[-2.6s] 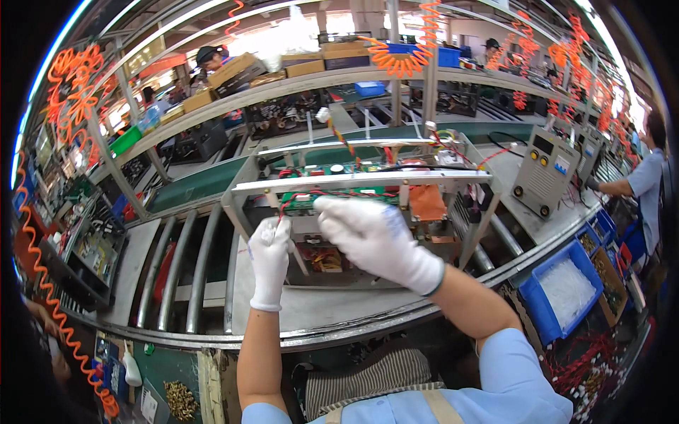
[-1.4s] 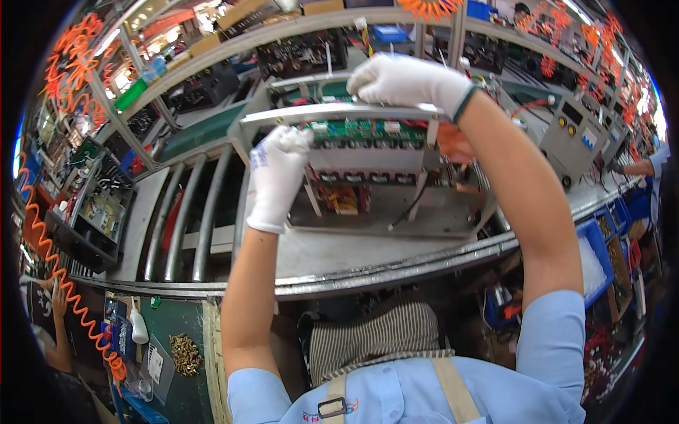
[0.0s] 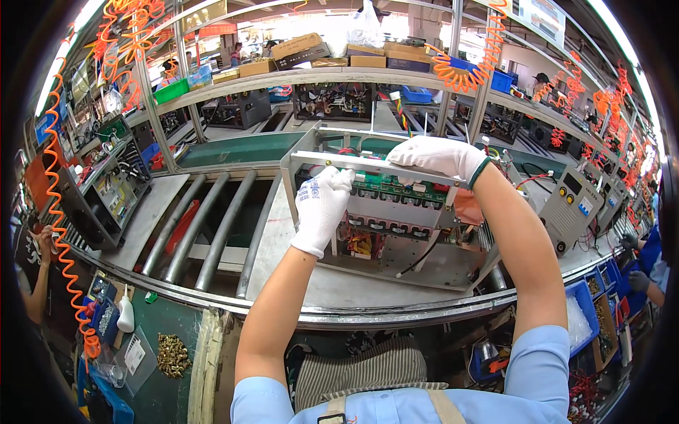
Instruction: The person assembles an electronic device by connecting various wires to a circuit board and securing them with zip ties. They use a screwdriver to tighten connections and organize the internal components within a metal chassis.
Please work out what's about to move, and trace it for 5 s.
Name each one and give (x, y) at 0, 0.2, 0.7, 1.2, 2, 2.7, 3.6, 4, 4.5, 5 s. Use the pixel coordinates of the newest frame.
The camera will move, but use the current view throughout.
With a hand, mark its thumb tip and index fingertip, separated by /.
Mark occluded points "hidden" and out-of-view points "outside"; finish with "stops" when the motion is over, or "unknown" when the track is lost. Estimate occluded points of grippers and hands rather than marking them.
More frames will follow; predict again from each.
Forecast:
white zip tie: hidden hidden hidden (383, 175) (366, 186) (378, 181) (378, 170) (380, 192) (379, 167) (383, 152)
bunch of white zip ties: hidden hidden hidden (355, 251) (359, 262) (367, 249) (360, 239) (366, 237) (363, 235) (361, 232)
left hand: (349, 172)/(338, 186) (346, 172)/(336, 185) (392, 199)/(396, 206) (387, 197)/(397, 197) (360, 198)/(368, 205) (375, 187)/(379, 185) (372, 176)/(377, 171) (375, 178)/(373, 165) (375, 173)/(381, 180) (381, 162)/(380, 176)
right hand: (397, 169)/(401, 172) (389, 185)/(391, 174) (393, 191)/(374, 167) (387, 174)/(377, 175) (384, 178)/(374, 176) (390, 171)/(386, 140) (391, 175)/(381, 163) stops

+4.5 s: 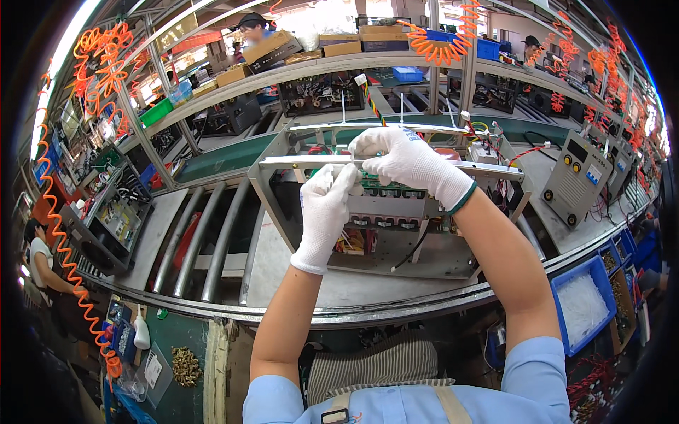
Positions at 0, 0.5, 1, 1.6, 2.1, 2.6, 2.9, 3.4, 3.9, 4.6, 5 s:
white zip tie: (353, 161) (355, 144) (349, 158) (373, 183) stops
white zip tie: hidden hidden hidden hidden hidden hidden (401, 304) (369, 311) (365, 239) (348, 231) (342, 229)
bunch of white zip ties: (344, 235) (342, 232) (338, 241) hidden hidden hidden hidden hidden hidden hidden (350, 274)
left hand: (348, 168)/(357, 175) (354, 155)/(357, 170) (351, 170)/(351, 170) (286, 229)/(283, 227) (341, 306)/(344, 300) (378, 351)/(379, 353) (354, 330)/(363, 327) (358, 314)/(364, 305) (339, 234)/(332, 240) (331, 235)/(333, 235) (322, 231)/(325, 232)
right hand: (365, 166)/(355, 155) (365, 165)/(354, 156) (366, 167)/(355, 158) (523, 193)/(539, 178) (436, 279)/(447, 252) (379, 342)/(373, 334) (412, 310)/(406, 304) (388, 316)/(378, 308) (393, 256)/(383, 240) (368, 238)/(361, 232) (354, 236)/(353, 233)

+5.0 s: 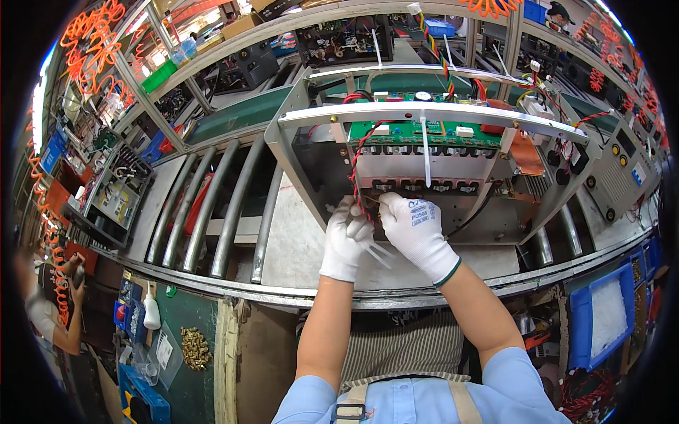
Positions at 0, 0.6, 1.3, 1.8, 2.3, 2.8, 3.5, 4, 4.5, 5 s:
red and black twisted wire: (353, 172) (343, 162) stops
white zip tie: (369, 199) (355, 207) (360, 209) (359, 212) (358, 209) (359, 215) (360, 213) (350, 214) stops
left hand: (345, 199)/(349, 201) (356, 225)/(353, 213) (351, 221)/(352, 217) (347, 220)/(342, 221) (350, 216)/(347, 215) (351, 216)/(346, 217) (352, 216)/(348, 214) (344, 203)/(336, 198) (358, 220)/(363, 210) (393, 302)/(391, 296)
right hand: (384, 208)/(383, 203) (365, 211)/(365, 201) (367, 215)/(365, 205) (371, 216)/(368, 205) (368, 216)/(366, 208) (368, 218)/(367, 209) (368, 215)/(366, 207) (353, 244)/(348, 235) (377, 275)/(374, 270) (396, 308)/(396, 287)

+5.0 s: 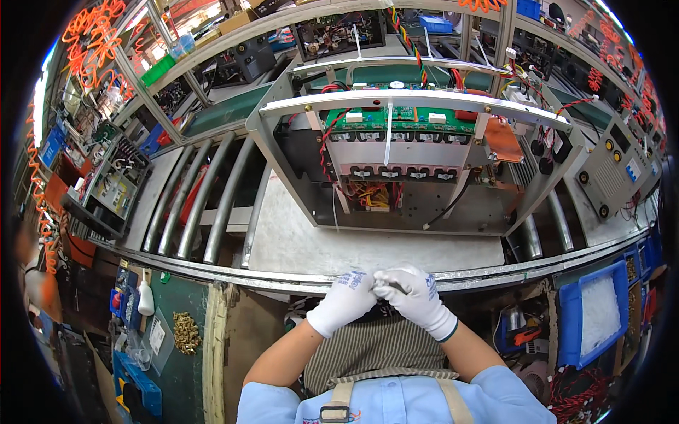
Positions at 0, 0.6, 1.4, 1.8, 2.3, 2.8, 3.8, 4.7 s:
white zip tie: hidden hidden (346, 220) (371, 207) (364, 200) (368, 201) (388, 205) (387, 205)
bunch of white zip ties: hidden hidden hidden (371, 212) (353, 207) (366, 220) hidden (366, 207)
left hand: (377, 289)/(376, 283) (339, 271)/(349, 262) (343, 240)/(338, 221) (370, 211)/(368, 209) (357, 206)/(356, 211) (364, 221)/(362, 210) (365, 218)/(368, 208) (376, 212)/(375, 207)
right hand: (378, 293)/(378, 272) (414, 260)/(405, 255) (362, 197)/(376, 196) (379, 209)/(394, 186) (383, 208)/(378, 193) (396, 197)/(386, 197) (396, 206)/(400, 199) (389, 212)/(391, 203)

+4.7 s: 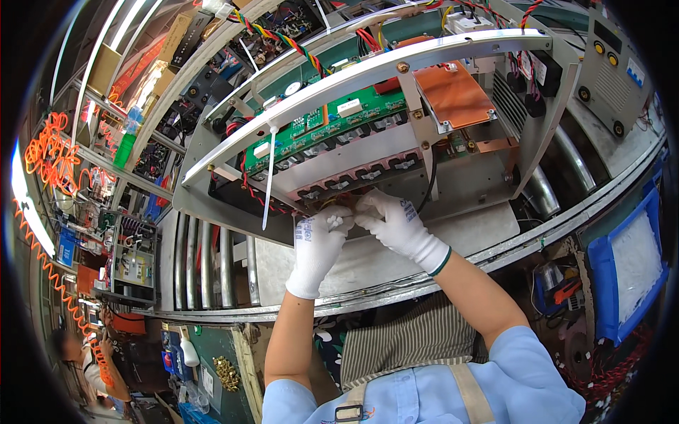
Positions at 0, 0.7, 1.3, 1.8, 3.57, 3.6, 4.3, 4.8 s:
open grey welder chassis: (361, 143) (361, 143) (361, 143) (361, 143) (361, 143) (361, 143) (365, 146) (288, 181)
grey pallet board: (384, 246) (384, 246) (384, 246) (384, 246) (384, 246) (384, 246) (373, 243) (317, 265)
white zip tie: (353, 214) (379, 197) (344, 220) (320, 262) (320, 262) (320, 262) (320, 262) hidden
bunch of white zip ties: (335, 220) (338, 223) (326, 202) hidden hidden hidden hidden hidden
left hand: (347, 223)/(347, 216) (340, 220)/(336, 204) (334, 197)/(329, 205) (343, 295)/(356, 289) (374, 241)/(364, 215) (377, 241)/(367, 216) (294, 293)/(270, 274) (286, 297)/(252, 282)
right hand: (359, 219)/(360, 207) (359, 235)/(353, 230) (355, 219)/(356, 221) (368, 332)/(362, 301) (485, 229)/(495, 205) (496, 228)/(510, 201) (518, 164)/(521, 138) (401, 218)/(429, 158)

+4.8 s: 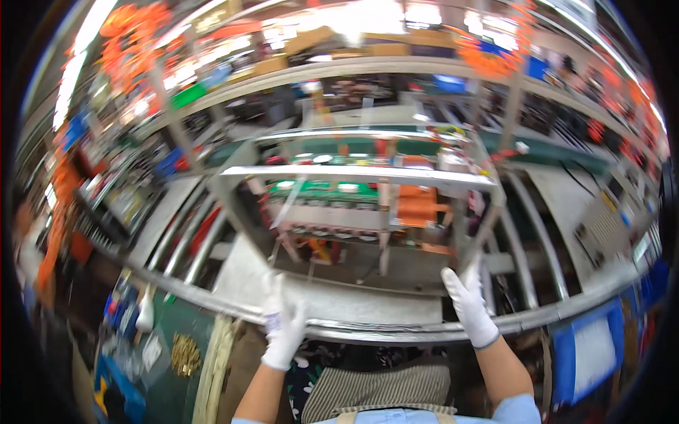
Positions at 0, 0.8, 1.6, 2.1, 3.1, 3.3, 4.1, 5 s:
open grey welder chassis: (355, 212) (254, 206) (205, 206) stops
open grey welder chassis: (605, 228) (605, 228) (615, 220) (611, 222) (527, 211) (510, 201) (373, 188) (354, 195)
grey pallet board: (334, 291) (263, 259) (197, 267) stops
grey pallet board: (584, 228) (584, 228) (591, 226) (579, 227) (504, 279) (485, 269) (370, 275) (370, 275)
thick black power cable: hidden hidden (648, 241) (648, 241) (648, 241) (648, 241) (501, 262) (473, 329)
left hand: (303, 305)/(281, 276) (293, 204)/(269, 170) (266, 273)/(241, 249) (329, 302)/(318, 280) (476, 253)/(496, 210) (456, 200)/(467, 172) (324, 227)/(324, 194) (320, 414)/(312, 410)
right hand: (444, 273)/(473, 241) (388, 310)/(391, 279) (619, 239)/(628, 242) (612, 251)/(622, 250) (455, 271)/(478, 254) (457, 311)/(473, 279) (564, 281)/(543, 294) (489, 392)/(482, 388)

